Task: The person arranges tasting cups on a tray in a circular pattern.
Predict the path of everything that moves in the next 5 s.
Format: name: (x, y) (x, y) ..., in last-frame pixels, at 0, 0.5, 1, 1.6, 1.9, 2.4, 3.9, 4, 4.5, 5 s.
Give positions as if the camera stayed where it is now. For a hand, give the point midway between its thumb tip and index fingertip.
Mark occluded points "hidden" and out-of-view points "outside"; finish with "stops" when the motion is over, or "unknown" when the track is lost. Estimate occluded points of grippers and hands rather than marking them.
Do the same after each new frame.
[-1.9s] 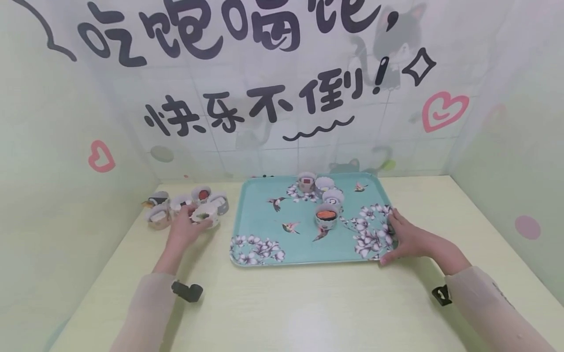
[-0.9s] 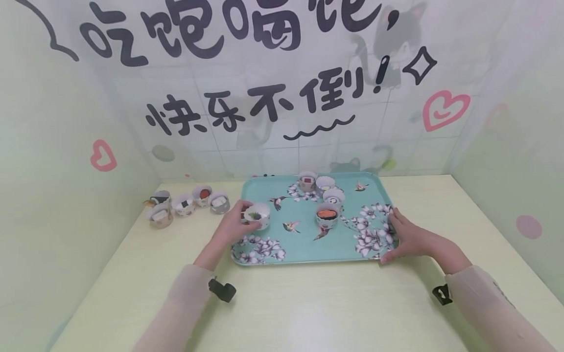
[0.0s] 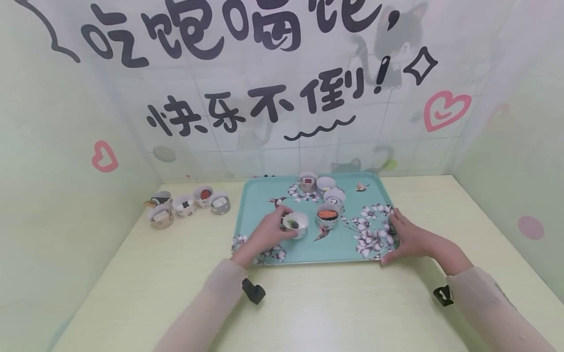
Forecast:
white cup with green-topped sushi: (295, 225) (308, 229) (315, 230) stops
left hand: (288, 223) (301, 226) (307, 228) (307, 226) (305, 226) (295, 221) (223, 201) (220, 200) (210, 197) (207, 198)

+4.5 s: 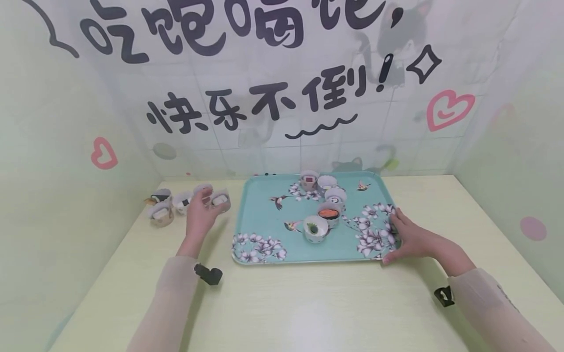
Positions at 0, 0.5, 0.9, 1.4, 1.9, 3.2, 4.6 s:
blue-gray cup with white sushi: (220, 201) (220, 201) (220, 202) (221, 203) (223, 205) (264, 211) (293, 230)
left hand: (211, 195) (207, 197) (209, 197) (210, 197) (210, 197) (255, 205) (280, 223)

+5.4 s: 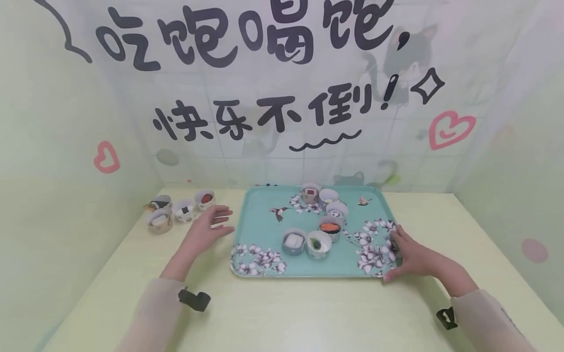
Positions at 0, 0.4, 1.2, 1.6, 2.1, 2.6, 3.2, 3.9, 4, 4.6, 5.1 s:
pinkish cup with white sushi: (159, 222) (159, 222) (160, 221) (159, 221) (158, 221) (159, 224) (172, 224) (194, 220) (198, 219) (227, 216) (253, 220)
left hand: (223, 216) (188, 214) (148, 212) (145, 218) (150, 219) (152, 221) (167, 219) (188, 218) (190, 217) (219, 214) (247, 217)

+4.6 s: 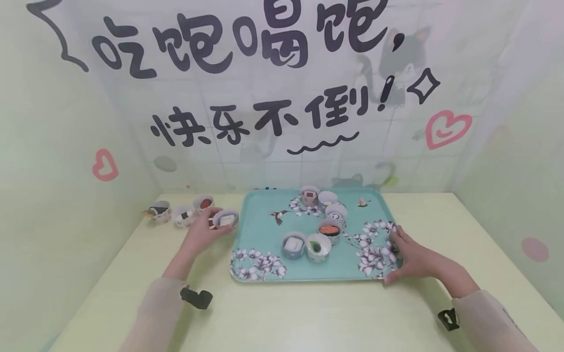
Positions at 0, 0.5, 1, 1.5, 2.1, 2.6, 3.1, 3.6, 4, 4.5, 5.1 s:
pinkish cup with white sushi: (226, 221) (252, 224) (266, 227) (275, 231) (279, 231) stops
left hand: (219, 219) (246, 221) (261, 225) (270, 228) (274, 228) (273, 225) (265, 223) (248, 218) (233, 218) (214, 218) (196, 218)

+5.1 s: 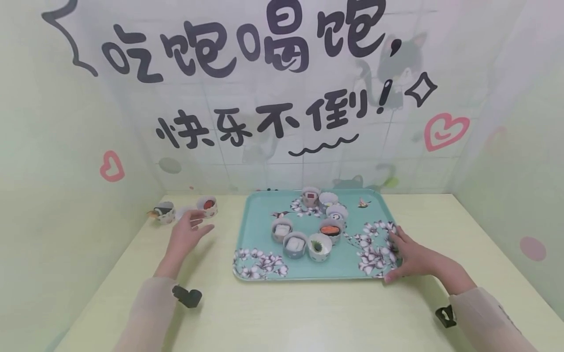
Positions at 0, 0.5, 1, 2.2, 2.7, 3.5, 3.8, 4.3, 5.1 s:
white cup with seaweed rice ball: (187, 217) (187, 217) (186, 217) (188, 216) (186, 219) (195, 217) (201, 214) (213, 211) (240, 206)
left hand: (199, 218) (184, 215) (177, 214) (179, 216) (178, 219) (188, 217) (193, 214) (206, 210) (234, 205)

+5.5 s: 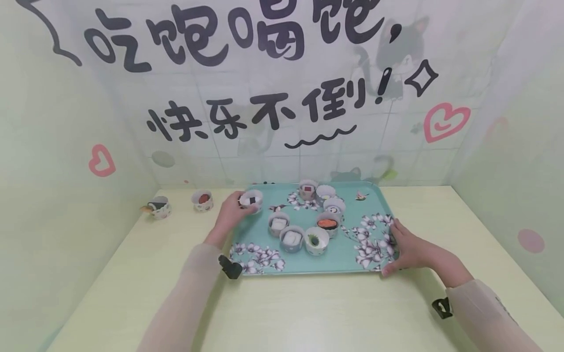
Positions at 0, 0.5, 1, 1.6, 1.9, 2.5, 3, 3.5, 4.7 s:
white cup with seaweed rice ball: (251, 201) (267, 207) (270, 210) stops
cup with red-topped sushi: (203, 200) (203, 200) (203, 200) (203, 200) (203, 200) (203, 200) (203, 200) (203, 200) (215, 191)
left hand: (244, 200) (260, 205) (261, 208) (259, 208) (252, 205) (227, 193) (201, 186) (192, 193) (207, 186)

